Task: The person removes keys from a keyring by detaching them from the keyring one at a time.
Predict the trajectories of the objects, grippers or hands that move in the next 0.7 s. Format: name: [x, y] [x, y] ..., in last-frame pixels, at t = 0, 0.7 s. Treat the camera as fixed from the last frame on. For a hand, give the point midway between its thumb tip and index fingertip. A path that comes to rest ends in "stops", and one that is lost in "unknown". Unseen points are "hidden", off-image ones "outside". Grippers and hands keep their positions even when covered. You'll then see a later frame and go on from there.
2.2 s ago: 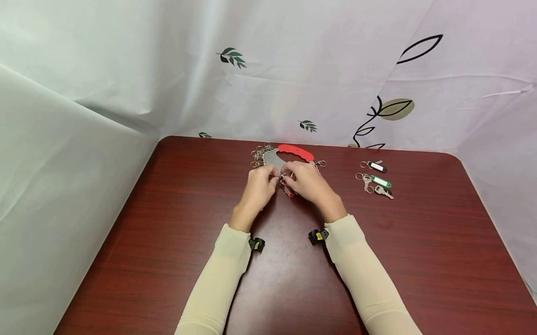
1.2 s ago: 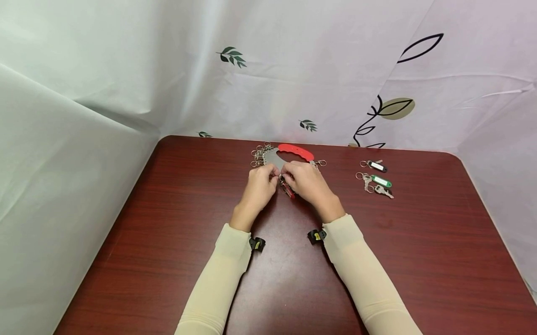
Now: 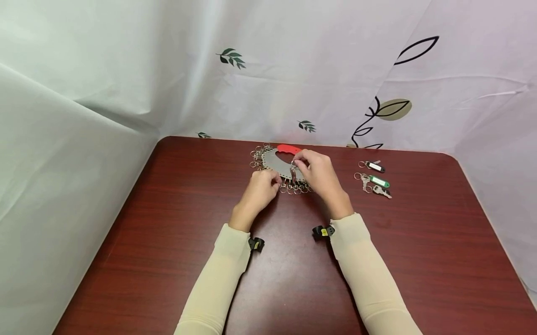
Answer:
key with red tag: [295, 174] [313, 165]
right hand: [291, 160] [317, 151]

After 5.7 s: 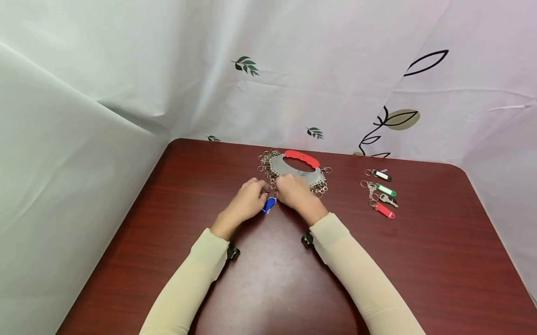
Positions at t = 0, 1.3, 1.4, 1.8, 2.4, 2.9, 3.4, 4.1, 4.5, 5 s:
key with blue tag: [269, 204] [273, 198] [274, 198] [275, 199] stops
left hand: [264, 194] [270, 184] [270, 184] [272, 183] [273, 183] [272, 184] [272, 185] [273, 185] [274, 178] [277, 180]
right hand: [276, 193] [279, 185] [279, 184] stops

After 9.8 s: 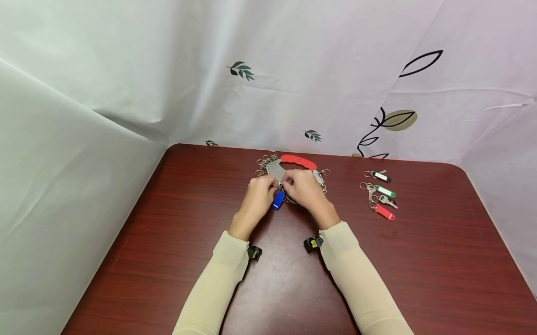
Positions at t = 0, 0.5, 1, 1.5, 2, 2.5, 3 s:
key with blue tag: [279, 199] [279, 198] [278, 199] [278, 198] [286, 192] [300, 178] [312, 175]
right hand: [280, 183] [282, 183] [279, 182] [280, 183] [285, 176] [296, 168] [310, 161]

